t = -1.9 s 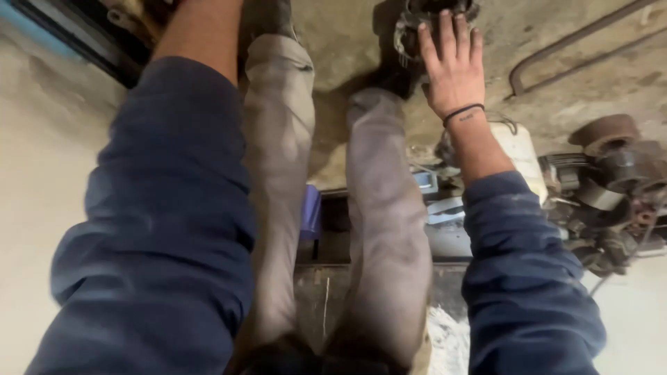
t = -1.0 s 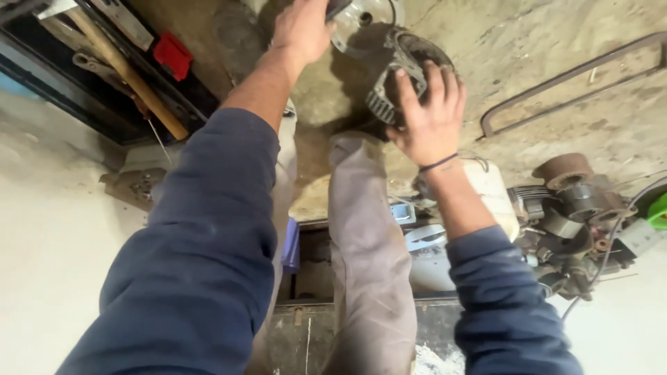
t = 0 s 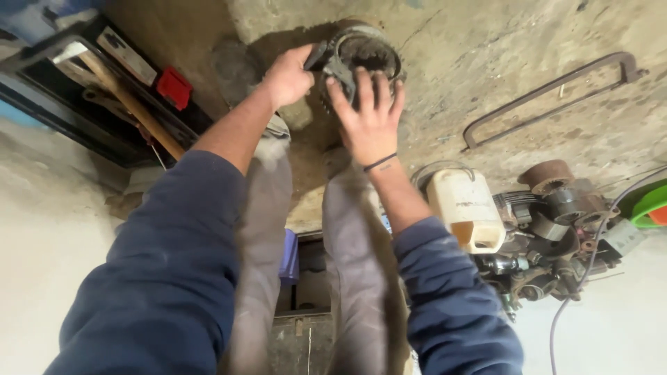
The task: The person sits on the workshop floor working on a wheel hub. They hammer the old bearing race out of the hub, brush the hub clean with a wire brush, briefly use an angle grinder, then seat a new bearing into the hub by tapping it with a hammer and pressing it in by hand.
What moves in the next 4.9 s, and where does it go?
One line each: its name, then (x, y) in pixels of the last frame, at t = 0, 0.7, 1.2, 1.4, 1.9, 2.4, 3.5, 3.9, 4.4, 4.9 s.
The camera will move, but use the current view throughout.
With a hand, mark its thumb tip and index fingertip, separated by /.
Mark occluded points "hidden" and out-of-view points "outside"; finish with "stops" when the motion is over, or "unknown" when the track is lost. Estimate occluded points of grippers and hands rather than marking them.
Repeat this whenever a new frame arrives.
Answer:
round finned metal housing (hub): (363, 71) (356, 80) (366, 92) (366, 92) (387, 73) (372, 80) (549, 8) stops
dark steel chisel: (314, 56) (312, 49) (274, 106) (281, 131) (345, 218) (353, 210) (356, 206) (472, 322) (530, 295) (495, 176)
left hand: (310, 76)/(325, 52) (304, 70)/(311, 48) (275, 127)/(269, 105) (283, 149)/(275, 122) (354, 226)/(353, 214) (364, 222)/(366, 212) (357, 230)/(357, 179) (457, 331)/(486, 311) (502, 281)/(517, 266) (496, 184)/(491, 167)
right hand: (345, 111)/(331, 81) (341, 122)/(330, 88) (369, 146)/(387, 104) (392, 164)/(410, 139) (345, 97)/(418, 72) (341, 105)/(414, 76) (414, 165)/(429, 142) (530, 321)/(506, 284) (535, 328)/(549, 304) (457, 293)/(461, 285)

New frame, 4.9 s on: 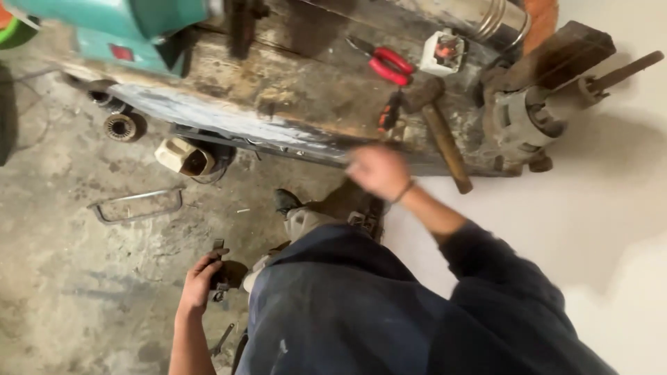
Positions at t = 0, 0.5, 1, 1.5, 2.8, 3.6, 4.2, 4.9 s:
dark steel chisel: (216, 260) (224, 233) (181, 266) (188, 332) (164, 234) (181, 270) (124, 330) (124, 182)
wooden-handled club hammer: (438, 127) (463, 79) (473, 184) (260, 143) (175, 147) (159, 156) (153, 158) (150, 152)
left hand: (216, 262)/(222, 250) (234, 238)/(217, 228) (181, 258)/(178, 260) (188, 323)/(190, 325) (158, 230)/(158, 227) (175, 274)/(179, 266) (121, 330)/(129, 323) (130, 183)/(128, 183)
right hand: (353, 171)/(353, 157) (455, 104)/(478, 93) (447, 201)/(462, 188) (278, 152)/(281, 128) (186, 138)/(178, 130) (166, 148)/(162, 138) (164, 153)/(163, 142) (159, 146)/(160, 136)

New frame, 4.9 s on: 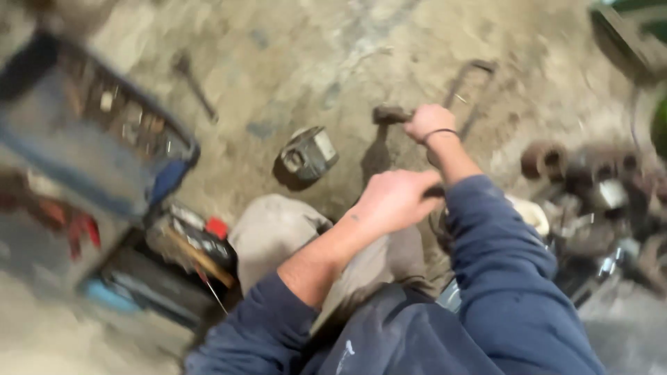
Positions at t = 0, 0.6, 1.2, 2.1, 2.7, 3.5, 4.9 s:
dark steel chisel: (432, 192) (337, 186) (287, 230) hidden hidden hidden (376, 115)
wooden-handled club hammer: (404, 116) (394, 174) (313, 222) (232, 172) (147, 168) (203, 154) (399, 115)
left hand: (434, 207)/(427, 194) (343, 201)/(353, 168) (313, 239)/(295, 220) (243, 209)/(214, 202) (153, 200)/(136, 190) (203, 186)/(181, 166) (384, 159)/(350, 121)
right hand: (409, 125)/(418, 123) (398, 191)/(400, 190) (368, 213)/(368, 213) (415, 156)/(412, 150) (402, 196)/(406, 185) (401, 251)/(403, 244) unknown

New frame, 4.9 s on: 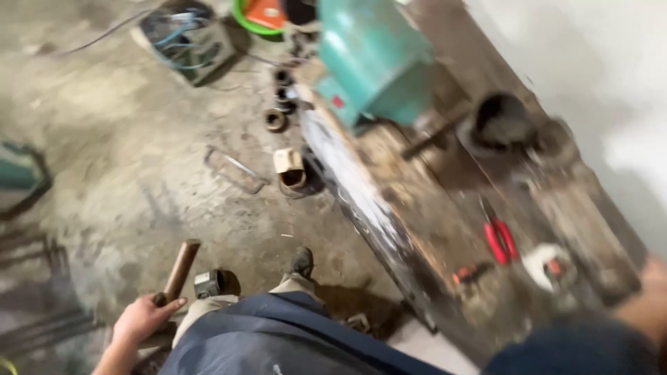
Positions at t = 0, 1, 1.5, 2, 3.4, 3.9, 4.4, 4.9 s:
dark steel chisel: (159, 300) (116, 315) (133, 316) (148, 318) hidden hidden hidden hidden
wooden-handled club hammer: (174, 283) (132, 306) (148, 305) (160, 307) (207, 320) (191, 321) (180, 321) (176, 319)
orange-bristled brush head: hidden hidden hidden hidden (320, 253) (321, 254) (232, 201) (265, 243)
left hand: (183, 303)/(168, 308) (137, 323)/(126, 317) (154, 325)/(145, 319) (172, 319)/(159, 320) (218, 318)/(213, 311) (202, 316)/(200, 306) (193, 319)/(188, 310) (190, 315)/(184, 307)

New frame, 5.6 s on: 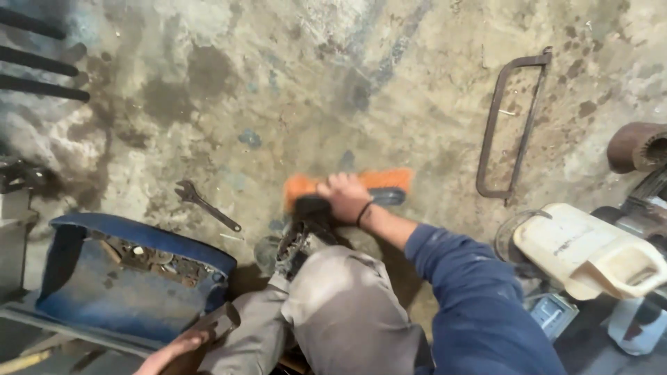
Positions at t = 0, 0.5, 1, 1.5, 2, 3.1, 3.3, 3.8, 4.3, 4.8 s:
dark steel chisel: hidden hidden hidden hidden hidden hidden hidden hidden (183, 322) (166, 336)
wooden-handled club hammer: (198, 349) (174, 348) (159, 344) (160, 343) (171, 338) (154, 268) (153, 276) (81, 340) (180, 303) (172, 316)
orange-bristled brush head: (348, 193) (410, 187) (422, 143) (403, 206) (391, 158) (504, 328) (504, 328) hidden hidden hidden
left hand: (185, 367)/(194, 341) (149, 366)/(170, 345) outside/(171, 341) (196, 337)/(182, 313) (200, 339)/(189, 313) (101, 183)/(122, 176) (114, 213)/(137, 208) (143, 299)/(116, 278) (207, 301)/(193, 293) (190, 324)/(172, 302)
right hand: (330, 192)/(324, 180) (396, 200)/(393, 177) (398, 150)/(396, 137) (381, 212)/(372, 201) (362, 152)/(371, 123) (400, 240)/(408, 237) (364, 169)/(370, 138) (348, 107)/(390, 56) (354, 96)/(400, 37) (373, 101)/(421, 44)

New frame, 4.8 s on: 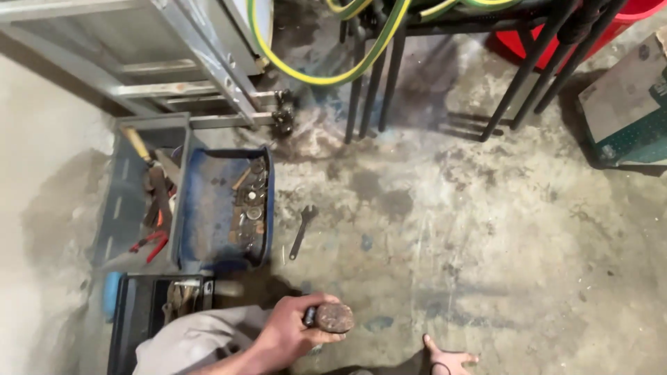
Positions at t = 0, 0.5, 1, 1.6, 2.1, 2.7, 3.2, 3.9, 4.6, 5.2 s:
dark steel chisel: (310, 317) (322, 358) (319, 320) (317, 288) (310, 276) (292, 276) (305, 282) (294, 295) (323, 278) (330, 286)
wooden-handled club hammer: (332, 318) (371, 360) outside (405, 349) (410, 352) outside (406, 372) (408, 374) (411, 370) outside
left hand: (341, 340)/(340, 312) outside/(338, 354) (316, 373)/(320, 366) (325, 302)/(323, 279) (317, 290)/(314, 278) (294, 263)/(296, 249) (304, 286)/(313, 275) (301, 301)/(305, 293) (327, 283)/(330, 277) (332, 289)/(333, 282)
right hand: (427, 340)/(484, 362) (396, 318)/(398, 314) outside (399, 373)/(403, 374) (405, 363)/outside outside outside outside outside outside

